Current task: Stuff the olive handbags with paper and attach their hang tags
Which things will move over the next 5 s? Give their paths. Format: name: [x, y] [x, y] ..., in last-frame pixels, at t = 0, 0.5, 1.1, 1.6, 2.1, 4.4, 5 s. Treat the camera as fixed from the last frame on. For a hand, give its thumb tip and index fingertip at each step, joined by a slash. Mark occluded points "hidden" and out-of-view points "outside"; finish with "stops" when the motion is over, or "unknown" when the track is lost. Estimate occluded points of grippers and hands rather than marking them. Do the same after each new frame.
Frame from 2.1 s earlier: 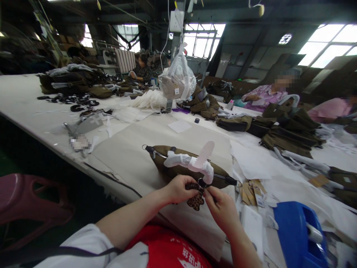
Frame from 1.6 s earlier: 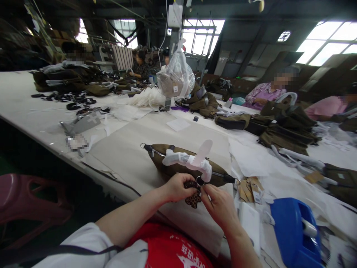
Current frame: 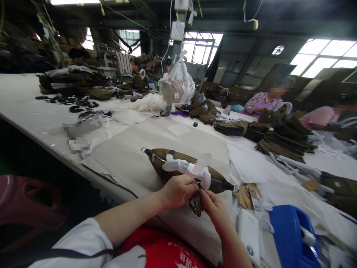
leopard-print bag charm: [196, 203] [200, 202] [202, 202] [198, 200] [193, 193] [195, 201] [194, 198]
left hand: [196, 192]/[197, 193] [196, 184]/[197, 186] [200, 192]/[201, 191] [197, 186]/[198, 190] [193, 182]/[190, 187] unknown
right hand: [200, 191]/[200, 202] [202, 194]/[202, 199] [204, 193]/[200, 197] [202, 195]/[200, 199] [198, 194]/[200, 191] [204, 195]/[204, 189] [204, 193]/[202, 189]

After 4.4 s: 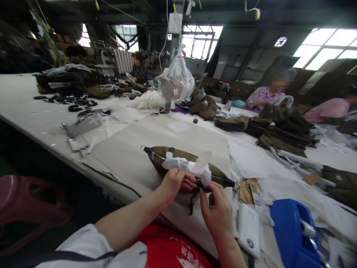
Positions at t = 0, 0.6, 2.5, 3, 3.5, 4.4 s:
leopard-print bag charm: [195, 197] [194, 194] [200, 201] [199, 201] [197, 197] [202, 191]
right hand: [204, 191]/[205, 185] [204, 189]/[203, 185] [209, 193]/[207, 203] [210, 190]/[205, 205] [211, 181]/[208, 197] [207, 188]/[205, 189]

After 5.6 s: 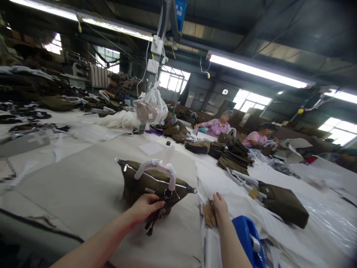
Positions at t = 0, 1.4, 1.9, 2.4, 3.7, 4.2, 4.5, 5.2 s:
olive handbag with wrapped handles: [155, 188] [144, 196] stops
leopard-print bag charm: [158, 214] [150, 233] [149, 234] [157, 216] [159, 225] [157, 228] [156, 231] [150, 237]
white tissue paper sheet: hidden [164, 251] [155, 267] [161, 239] [153, 241] [154, 244] [152, 249] [148, 252]
left hand: [166, 202]/[163, 208] [163, 220]/[160, 224] [162, 225]/[159, 226] [162, 205]/[161, 213] [160, 202]/[165, 206] [167, 214]/[169, 207] [166, 217]/[167, 211] [165, 218]/[165, 216]
right hand: [215, 190]/[216, 192] [170, 205]/[171, 219] [165, 211]/[164, 217] [172, 210]/[170, 211] [166, 218]/[170, 218] [176, 218]/[178, 219] [170, 225]/[171, 234] [167, 215]/[161, 211]

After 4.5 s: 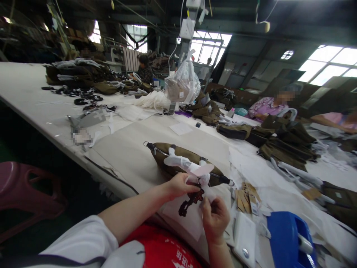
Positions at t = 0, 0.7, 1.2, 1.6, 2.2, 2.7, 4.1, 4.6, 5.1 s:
leopard-print bag charm: [192, 199] [187, 202] [178, 203] [175, 207] [170, 211] [169, 212] [175, 213] [178, 204] [179, 203]
white tissue paper sheet: [189, 211] [185, 212] [178, 210] [170, 220] [174, 215] [174, 214] [178, 211] [181, 202] [182, 202]
left hand: [203, 190]/[202, 185] [200, 191]/[200, 189] [199, 190]/[200, 189] [197, 193]/[195, 195] [199, 197]/[198, 194] [198, 191]/[198, 196] [202, 191]/[196, 195] [203, 186]/[196, 190] [204, 185]/[197, 189]
right hand: [205, 198]/[206, 205] [203, 188]/[196, 184] [195, 183]/[199, 189] [195, 180]/[197, 190] [198, 186]/[197, 193] [203, 183]/[199, 191] [220, 192]/[219, 194] outside outside

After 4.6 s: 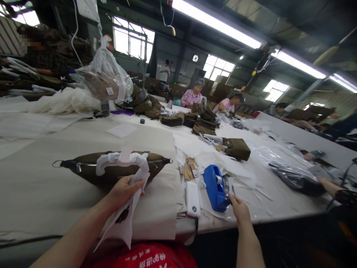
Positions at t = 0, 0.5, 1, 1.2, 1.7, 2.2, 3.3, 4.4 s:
olive handbag with wrapped handles: [113, 170] [113, 170] [113, 170] [113, 170] [113, 170] [113, 170] [113, 170] [110, 160]
leopard-print bag charm: [123, 214] [124, 213] [124, 214] [123, 213] [122, 214] [121, 216] [112, 221] hidden
white tissue paper sheet: [126, 211] [128, 210] [127, 210] [126, 210] [128, 209] [125, 213] [121, 215] [124, 168]
piece of clear tape: hidden [228, 207] [237, 207] [204, 189] [144, 175] [144, 176] hidden hidden
left hand: [146, 181]/[143, 188] [147, 180]/[144, 186] [147, 181]/[143, 186] [146, 180]/[143, 184] [145, 181]/[143, 185] [139, 182]/[144, 187] [130, 209]/[133, 202] [116, 181]/[121, 163]
right hand: [230, 193]/[228, 197] [231, 206]/[230, 210] [239, 208]/[239, 210] [205, 192]/[206, 191] [143, 176]/[148, 184] [144, 175]/[147, 186] [135, 197]/[137, 200] [118, 171]/[125, 180]

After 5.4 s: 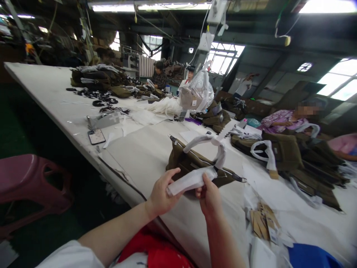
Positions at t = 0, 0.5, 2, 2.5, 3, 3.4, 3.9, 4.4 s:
white tissue paper sheet: [191, 181] [192, 184] [202, 187] [200, 188] [201, 186] [201, 188] [201, 186] hidden
piece of clear tape: hidden hidden outside outside [208, 211] [194, 202] [193, 200] hidden
left hand: [182, 189]/[179, 169] [177, 186]/[181, 191] [202, 203]/[197, 199] [201, 201]/[196, 198] [198, 203]/[194, 200] [196, 199]/[193, 198] [194, 195]/[195, 191] [184, 193]/[187, 191]
right hand: [203, 172]/[200, 182] [203, 177]/[200, 189] outside unknown

